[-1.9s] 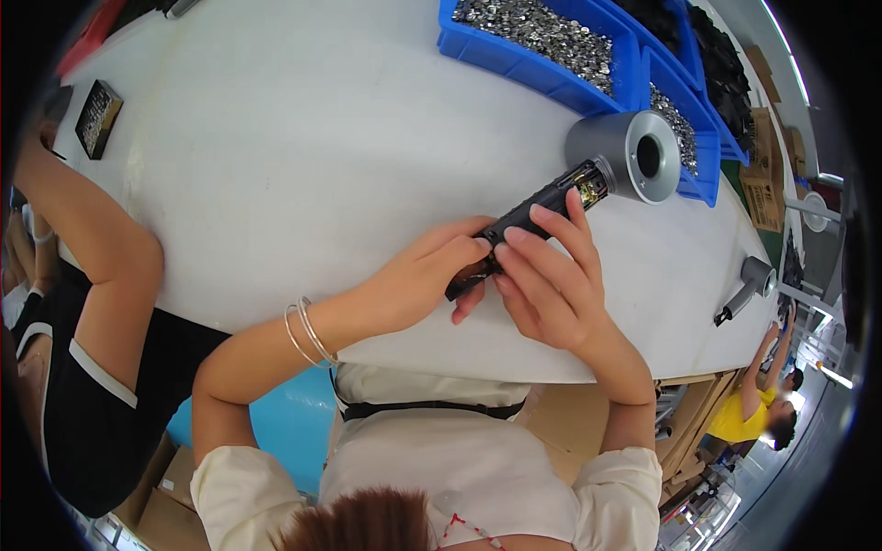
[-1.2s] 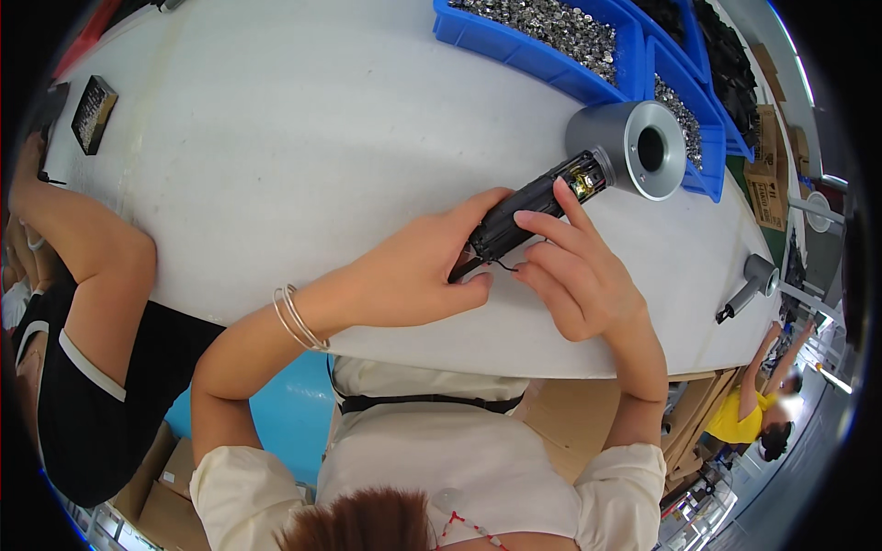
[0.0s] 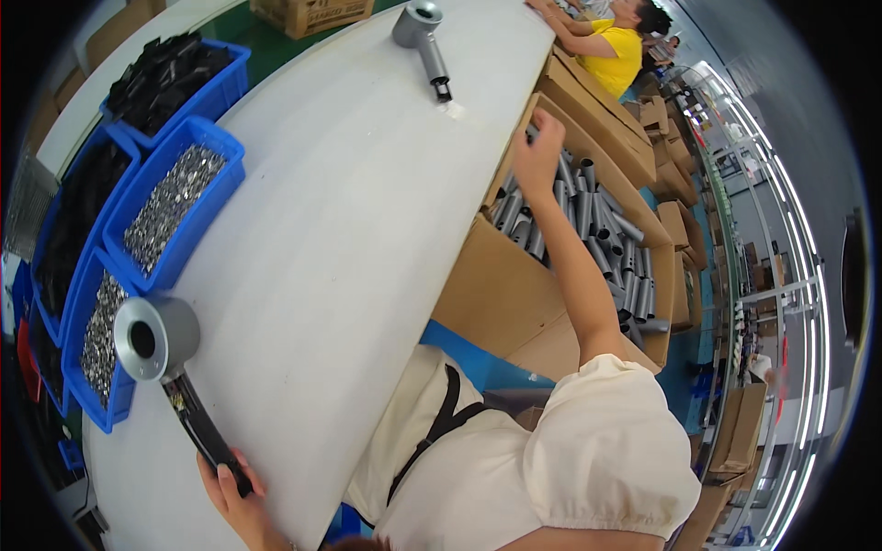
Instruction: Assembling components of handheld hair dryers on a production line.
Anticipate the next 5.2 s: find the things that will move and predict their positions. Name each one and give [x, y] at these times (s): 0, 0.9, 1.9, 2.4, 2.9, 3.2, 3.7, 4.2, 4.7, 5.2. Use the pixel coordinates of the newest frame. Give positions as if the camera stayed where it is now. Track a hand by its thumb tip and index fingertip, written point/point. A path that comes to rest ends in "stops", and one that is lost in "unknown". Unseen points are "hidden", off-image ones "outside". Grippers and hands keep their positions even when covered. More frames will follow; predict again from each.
silver hair dryer body with black inner handle: [168, 375] [100, 397] [92, 437] hidden hidden hidden [124, 512] [162, 536] [163, 496] [179, 423]
gray tubular handle sleeve: hidden [515, 107] [304, 467] [276, 471] [214, 441] [189, 445] [226, 459] [252, 495] [264, 467] [264, 459]
left hand: [217, 458]/[211, 434] [232, 488]/[192, 424] [71, 440]/[61, 426] [77, 454]/[68, 429] [90, 448]/[67, 418] [98, 456]/[71, 424] unknown
right hand: [505, 131]/[519, 110] [515, 107]/[503, 99] [295, 449]/[265, 402] [250, 478]/[220, 454] [220, 466]/[171, 420] [179, 465]/[147, 413] [220, 471]/[183, 437] [254, 517]/[223, 498] [263, 492]/[239, 468] [250, 467]/[214, 428]

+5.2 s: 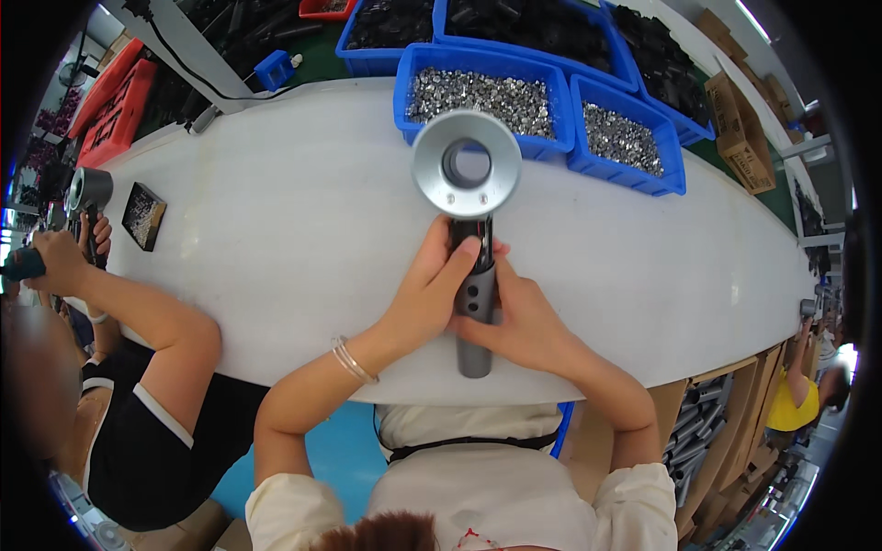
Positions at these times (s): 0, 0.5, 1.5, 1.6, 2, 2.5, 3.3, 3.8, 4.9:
silver hair dryer body with black inner handle: [470, 218] [461, 221] [470, 211] [464, 210] [475, 201] [457, 222] [436, 202] [445, 198] [480, 212]
gray tubular handle sleeve: [475, 320] [459, 328] [460, 323] [453, 324] [467, 323] [455, 335] [437, 327] [450, 328] [476, 326]
black plastic switch cover: hidden hidden hidden hidden [471, 234] [453, 248] [438, 232] hidden [469, 236]
left hand: [472, 228]/[486, 210] [464, 244]/[472, 228] [458, 232]/[484, 226] [449, 231]/[478, 226] [457, 237]/[482, 215] [466, 244]/[471, 234] [443, 239]/[449, 226] [427, 242]/[430, 220] [471, 247]/[484, 218]
right hand: [459, 309]/[470, 254] [576, 46]/[580, 40] [585, 27]/[592, 24] [587, 73]/[591, 64] [497, 267]/[493, 247] [472, 94]/[464, 78] [377, 28]/[379, 24] [464, 240]/[466, 214] [487, 251]/[485, 224]

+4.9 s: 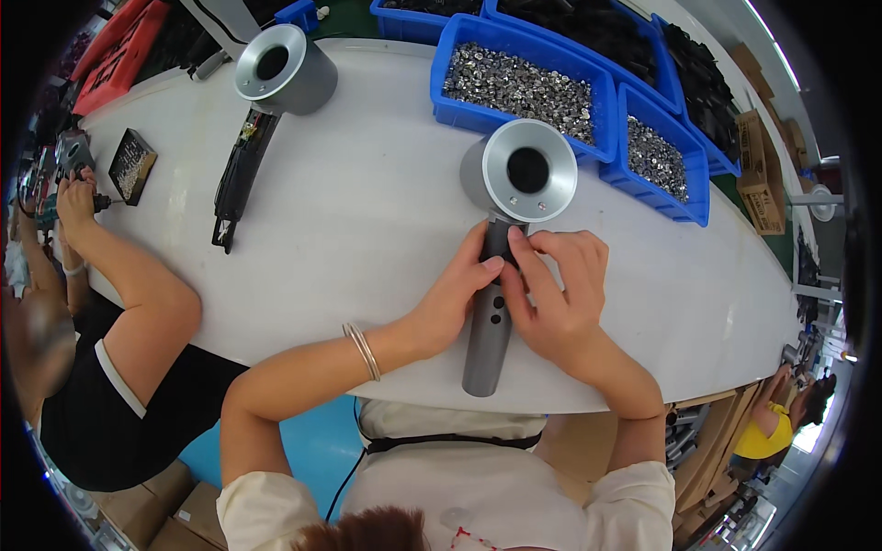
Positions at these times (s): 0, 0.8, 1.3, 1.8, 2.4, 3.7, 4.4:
silver hair dryer body with black inner handle: [510, 216] [430, 287] [470, 271] [465, 245] [416, 239] [425, 270] [497, 257]
gray tubular handle sleeve: [488, 337] [488, 344] [483, 315] [474, 314] [458, 304] [466, 322] [527, 320]
black plastic switch cover: [496, 241] [456, 312] hidden hidden hidden hidden hidden
left hand: [499, 255]/[509, 221] [311, 215]/[415, 182] [432, 197]/[466, 176] [455, 179]/[479, 155] [467, 174]/[487, 145] [453, 183]/[472, 149] [429, 197]/[450, 152]
right hand: [513, 260]/[519, 235] [473, 360]/[468, 308] [456, 344]/[470, 294] [508, 89]/[508, 79] [568, 212]/[560, 192] [483, 264]/[474, 253] [473, 271]/[459, 279]

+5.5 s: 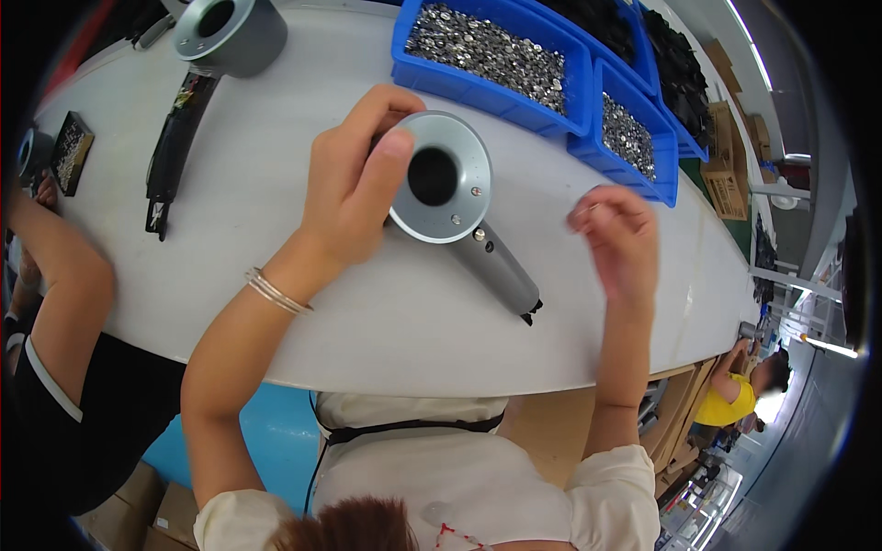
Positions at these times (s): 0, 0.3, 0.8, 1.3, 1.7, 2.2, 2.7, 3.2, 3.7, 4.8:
silver hair dryer body with black inner handle: [459, 223] [469, 226] [409, 231] [389, 219] [527, 216] [718, 307] [723, 278] stops
gray tubular handle sleeve: [498, 269] [508, 269] [436, 256] [408, 227] [522, 249] [657, 284] [711, 302] stops
small silver button: [480, 234] [489, 235] [447, 243] hidden hidden hidden hidden hidden hidden hidden
small silver button: [572, 220] [511, 241] hidden hidden hidden hidden hidden hidden hidden hidden
silver hair dryer body with black inner handle: [204, 76] [204, 76] [204, 76] [204, 76] [222, 62] [230, 57] [480, 207] [548, 251] [546, 248] [536, 243]
left hand: [413, 131]/[426, 122] [413, 138]/[422, 127] [396, 144]/[411, 124] [303, 157]/[346, 110] [286, 166]/[285, 39] [170, 190]/[164, 158] [438, 349]/[409, 292] [467, 354]/[481, 337] [454, 333]/[482, 317] [458, 332]/[471, 313]
right hand: [608, 196]/[602, 178] [526, 247]/[521, 229] [493, 262]/[498, 248] [460, 260]/[461, 232] [536, 287]/[518, 264] [712, 265]/[710, 269] [675, 274]/[692, 262] [480, 341]/[474, 337] [470, 350]/[476, 338] [483, 338]/[482, 342]

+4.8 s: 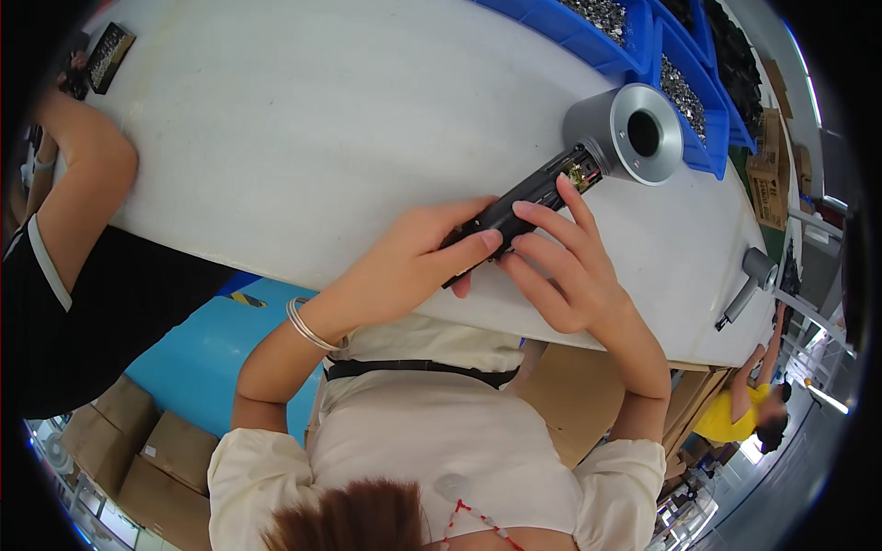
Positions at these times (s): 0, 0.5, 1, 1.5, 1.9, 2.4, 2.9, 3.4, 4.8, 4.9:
silver hair dryer body with black inner handle: [590, 161] [588, 163] [585, 160] [516, 137] [532, 135] [604, 141] hidden [590, 2] [501, 108] [498, 107]
gray tubular handle sleeve: hidden hidden hidden hidden hidden [656, 390] [604, 249] [575, 198] [485, 230] [483, 226]
left hand: [496, 240]/[510, 228] [484, 278]/[500, 199] [477, 269]/[494, 201] [458, 228]/[465, 188] [461, 223]/[463, 201] [558, 300]/[573, 240] [717, 170]/[714, 96] unknown
right hand: [520, 258]/[520, 259] [523, 261]/[534, 266] [499, 252]/[509, 247] [555, 253]/[567, 264] [668, 369]/[670, 380] [662, 393]/[654, 396] [592, 282]/[628, 202] [551, 190]/[600, 145] [510, 223]/[518, 173] [581, 169]/[581, 145]

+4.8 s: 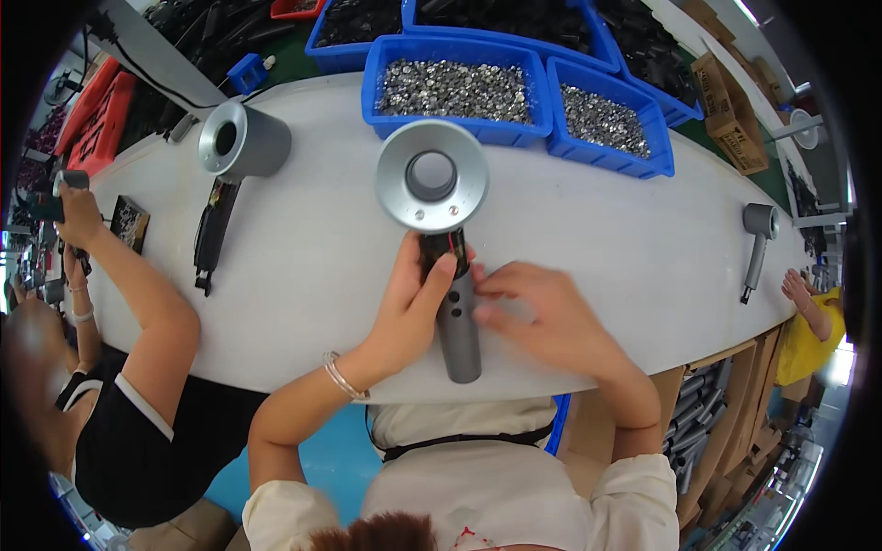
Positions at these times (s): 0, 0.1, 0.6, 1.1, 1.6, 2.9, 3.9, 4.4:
silver hair dryer body with black inner handle: [440, 230] [438, 230] [463, 224] [459, 209] [461, 207] [483, 219] [470, 211] [422, 220]
gray tubular handle sleeve: [459, 328] [454, 327] [457, 334] [455, 319] [459, 325] [475, 332] [469, 327] [486, 286]
black plastic switch cover: hidden hidden hidden [510, 233] [458, 237] [481, 245] [464, 237] [451, 244]
left hand: [453, 247]/[459, 225] [450, 253]/[455, 227] [462, 248]/[459, 223] [442, 227]/[469, 218] [450, 233]/[472, 219] [489, 252]/[491, 234] [462, 237]/[478, 217] [260, 175]/[307, 137]
right hand: [480, 315]/[477, 271] [525, 247]/[521, 225] [544, 26]/[556, 22] [546, 194]/[541, 170] [463, 312]/[475, 253] [391, 31]/[392, 28] [489, 251]/[481, 228] [473, 311]/[477, 252]

